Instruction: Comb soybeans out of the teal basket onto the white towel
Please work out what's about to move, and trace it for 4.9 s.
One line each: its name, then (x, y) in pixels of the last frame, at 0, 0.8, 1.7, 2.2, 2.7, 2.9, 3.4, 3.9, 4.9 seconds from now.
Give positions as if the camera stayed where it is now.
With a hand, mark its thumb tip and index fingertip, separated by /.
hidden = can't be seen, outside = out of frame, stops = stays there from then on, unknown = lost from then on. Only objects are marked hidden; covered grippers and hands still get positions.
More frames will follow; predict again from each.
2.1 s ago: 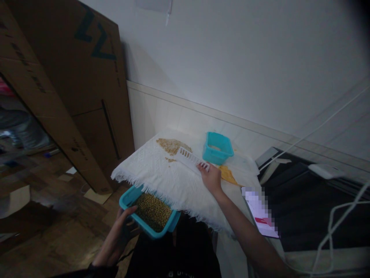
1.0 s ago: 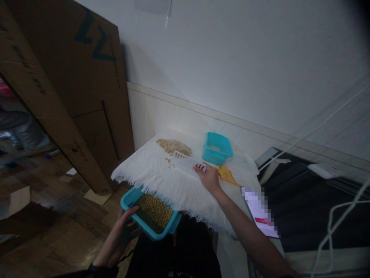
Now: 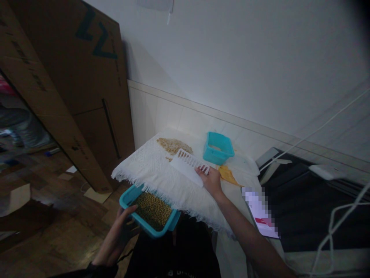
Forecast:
white slotted plastic comb: (188, 165) (191, 162) (187, 159) (185, 160) (174, 178) (179, 170) (185, 158) (185, 161) (175, 175)
right hand: (195, 167)/(198, 174) (196, 163)/(198, 167) (192, 162)/(195, 167) (188, 163)/(194, 170) (181, 179)/(183, 182) (185, 173)/(187, 178) (189, 159)/(193, 167) (189, 162)/(194, 170) (180, 175)/(183, 178)

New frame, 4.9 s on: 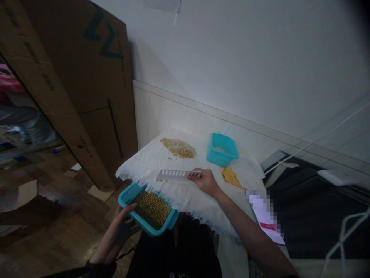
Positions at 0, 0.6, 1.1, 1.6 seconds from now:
white slotted plastic comb: (179, 176) (189, 156) (182, 158) (178, 162)
right hand: (185, 176)/(187, 179) (192, 158)/(197, 166) (186, 159)/(188, 162) (182, 163)/(186, 168)

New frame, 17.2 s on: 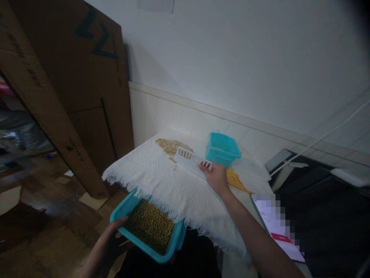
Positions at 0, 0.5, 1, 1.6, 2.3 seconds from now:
white slotted plastic comb: (193, 162) (190, 166) (189, 161) (188, 157) (185, 160)
left hand: (128, 211)/(131, 206) (132, 202)/(137, 198) (126, 210)/(131, 208) (125, 213)/(129, 213) (124, 215)/(130, 215)
right hand: (198, 163)/(204, 172) (195, 167)/(201, 176) (194, 162)/(199, 169) (193, 156)/(198, 164) (190, 160)/(195, 167)

